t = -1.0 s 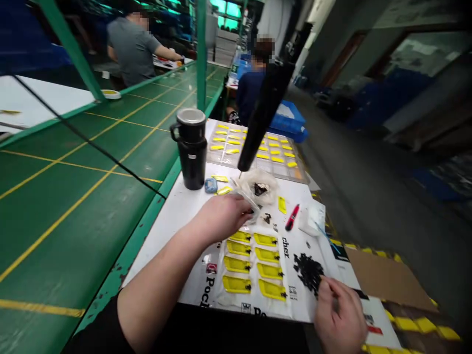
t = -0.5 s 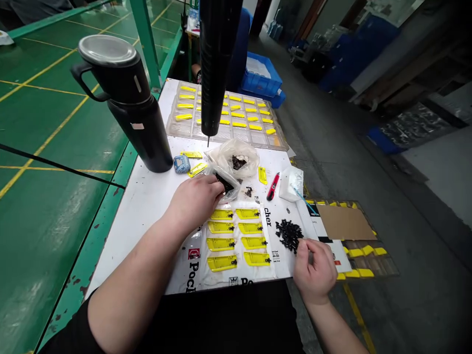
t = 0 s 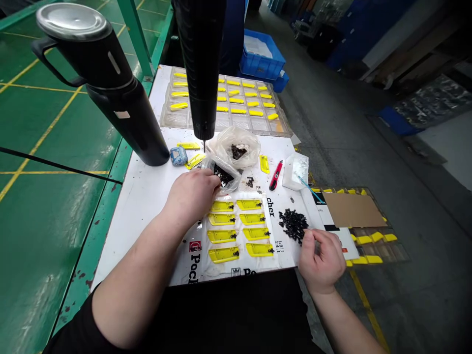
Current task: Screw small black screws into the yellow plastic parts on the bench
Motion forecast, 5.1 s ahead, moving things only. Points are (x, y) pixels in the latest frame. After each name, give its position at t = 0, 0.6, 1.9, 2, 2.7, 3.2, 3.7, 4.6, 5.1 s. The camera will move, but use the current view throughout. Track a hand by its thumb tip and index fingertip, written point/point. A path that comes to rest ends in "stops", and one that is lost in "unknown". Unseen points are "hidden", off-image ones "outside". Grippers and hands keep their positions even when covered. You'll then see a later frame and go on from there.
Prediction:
black electric screwdriver: (200, 51) (200, 51) (200, 51) (200, 51) (200, 51) (222, 20) (347, 160) hidden hidden
left hand: (217, 186)/(215, 192) (220, 189)/(216, 193) (236, 190)/(228, 179) (237, 193)/(228, 182) (232, 186)/(224, 186) (220, 183)/(222, 186) (240, 190)/(245, 184) (246, 297)/(243, 292) (245, 302)/(249, 296)
right hand: (307, 233)/(305, 233) (303, 233)/(302, 231) (304, 232)/(303, 233) (302, 233)/(302, 233) (287, 219)/(290, 218) outside (308, 230)/(286, 171) unknown

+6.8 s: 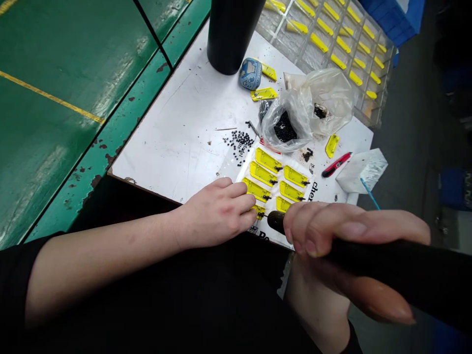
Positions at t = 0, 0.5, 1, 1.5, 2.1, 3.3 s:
black electric screwdriver: (376, 264) (369, 259) (362, 255) (445, 247) outside outside
left hand: (251, 216)/(249, 215) (254, 217)/(253, 215) (254, 217)/(253, 214) (255, 216)/(255, 213) (249, 217)/(260, 213) (296, 120)/(287, 124)
right hand: (401, 308)/(360, 238) (396, 311)/(354, 246) (387, 291)/(347, 257) unknown

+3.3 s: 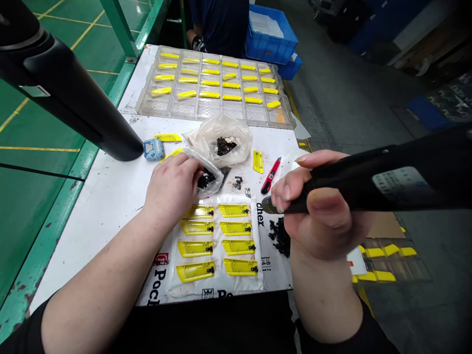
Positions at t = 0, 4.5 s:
left hand: (201, 171)/(199, 175) (249, 220)/(243, 214)

